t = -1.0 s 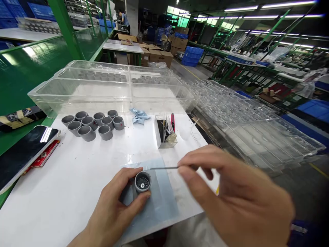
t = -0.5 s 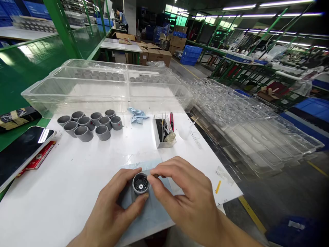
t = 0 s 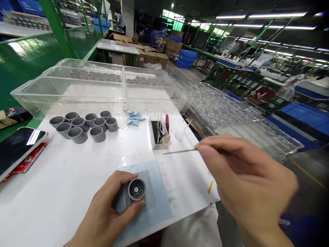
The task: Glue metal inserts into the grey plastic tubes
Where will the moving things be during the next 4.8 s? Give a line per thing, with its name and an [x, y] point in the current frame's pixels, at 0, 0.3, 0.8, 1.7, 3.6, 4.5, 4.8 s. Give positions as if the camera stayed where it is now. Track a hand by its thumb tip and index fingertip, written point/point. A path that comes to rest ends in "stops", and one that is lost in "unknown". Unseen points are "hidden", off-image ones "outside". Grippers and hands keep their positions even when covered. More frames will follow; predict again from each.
grey plastic tube: [137, 190] [137, 193] [138, 199] [140, 198] hidden hidden hidden
thin metal tool with black handle: [189, 150] [185, 131] [178, 148] [159, 189] hidden hidden hidden
left hand: [137, 195]/[137, 181] [140, 198]/[134, 185] [141, 203]/[142, 189] [140, 202]/[147, 185] unknown
right hand: [199, 148]/[199, 147] [192, 127]/[191, 127] unknown

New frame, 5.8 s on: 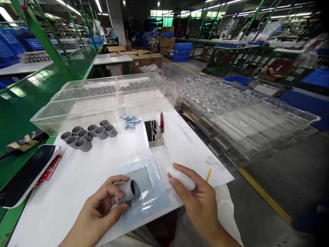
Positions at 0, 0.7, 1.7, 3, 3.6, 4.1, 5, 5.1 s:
grey plastic tube: [129, 191] [124, 198] [124, 198] [124, 201] [126, 194] [126, 196] stops
white glue bottle: [181, 179] [174, 201] [173, 196] [172, 193] [180, 195] [173, 192] stops
left hand: [126, 199]/[120, 200] [118, 189]/[126, 184] [118, 190]/[125, 185] [119, 189]/[127, 187] [123, 194]/[125, 182] [127, 201]/[127, 185] stops
right hand: [172, 176]/[172, 165] [171, 201]/[156, 193] [167, 195]/[155, 190] [167, 192]/[156, 187] [175, 197]/[163, 187] [170, 192]/[158, 182] [166, 189]/[156, 182] [166, 190]/[156, 182]

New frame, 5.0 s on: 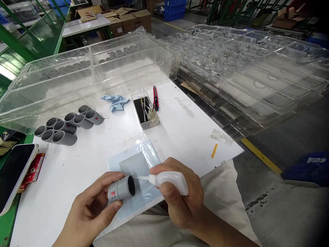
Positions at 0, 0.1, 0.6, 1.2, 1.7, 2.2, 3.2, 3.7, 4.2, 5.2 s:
white glue bottle: [171, 182] [170, 182] [172, 183] [181, 177] [173, 176] [173, 176] [181, 175] [175, 176] [173, 176] [175, 178]
left hand: [122, 195]/[122, 177] [122, 194]/[122, 177] [121, 195]/[122, 177] [122, 196]/[122, 179] [121, 199]/[121, 189] [120, 201]/[121, 189] [123, 199]/[122, 185] [121, 202]/[122, 194] stops
right hand: [163, 184]/[151, 173] [163, 185]/[151, 174] [162, 186]/[153, 177] [178, 177]/[162, 176] [165, 175]/[154, 173] [165, 174]/[156, 175] [180, 173]/[163, 173] [169, 175]/[157, 174] [166, 174]/[156, 175] [172, 178]/[159, 178]

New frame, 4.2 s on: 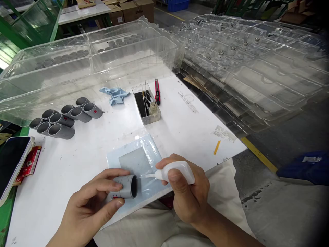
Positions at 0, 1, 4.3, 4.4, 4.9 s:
grey plastic tube: [124, 187] [123, 186] [122, 178] [120, 180] [121, 183]
white glue bottle: [176, 172] [179, 174] [176, 100] stops
left hand: [118, 198]/[119, 191] [119, 197]/[120, 191] [123, 192]/[121, 168] [121, 190]/[119, 167] [115, 186]/[119, 170]
right hand: [168, 171]/[157, 171] [175, 174]/[161, 174] [193, 156]/[186, 147] [197, 155]/[187, 142] [193, 156]/[181, 152]

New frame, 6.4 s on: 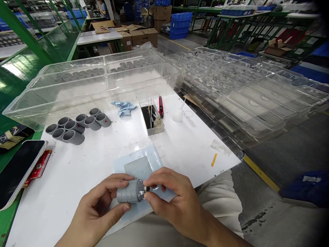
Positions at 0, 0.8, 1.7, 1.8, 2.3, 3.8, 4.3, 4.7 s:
grey plastic tube: [130, 191] [131, 173] [132, 173] [132, 173] [130, 172] [132, 182] [134, 185] [136, 185]
thin metal tool with black handle: hidden hidden [163, 110] [156, 137] [135, 165] hidden [146, 177] [145, 177]
round metal insert: [142, 190] [133, 175] [133, 173] [133, 173] [131, 173] [135, 179] hidden hidden
left hand: [127, 200]/[126, 186] [135, 180]/[132, 159] [138, 178]/[134, 162] [138, 178]/[134, 162] [137, 178]/[134, 162] [143, 190]/[137, 169] [145, 192]/[145, 173] [144, 191]/[145, 171]
right hand: [147, 195]/[143, 188] [148, 173]/[137, 173] [163, 113]/[160, 113] [152, 138]/[144, 135] [134, 165]/[126, 163] unknown

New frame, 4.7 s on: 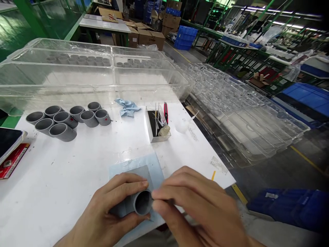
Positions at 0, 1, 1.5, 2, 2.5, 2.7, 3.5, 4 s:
grey plastic tube: [139, 202] [89, 219] hidden hidden hidden hidden hidden hidden
grey plastic tube: [63, 132] [63, 132] [63, 132] [63, 132] [100, 169] [118, 185] [132, 200] [130, 201]
thin metal tool with black handle: [157, 200] [168, 143] [171, 127] [171, 127] [171, 127] hidden hidden hidden
white glue bottle: [182, 126] [182, 126] [186, 128] [202, 143] [213, 163] [204, 174] [209, 209] [194, 208]
left hand: [145, 209]/[152, 188] [97, 219]/[108, 195] unknown
right hand: [159, 206]/[154, 207] [202, 136]/[197, 130] [186, 132]/[189, 119] [200, 146]/[195, 137] [211, 169]/[203, 157] [201, 175]/[199, 158] [206, 212]/[186, 195] [194, 212]/[176, 198]

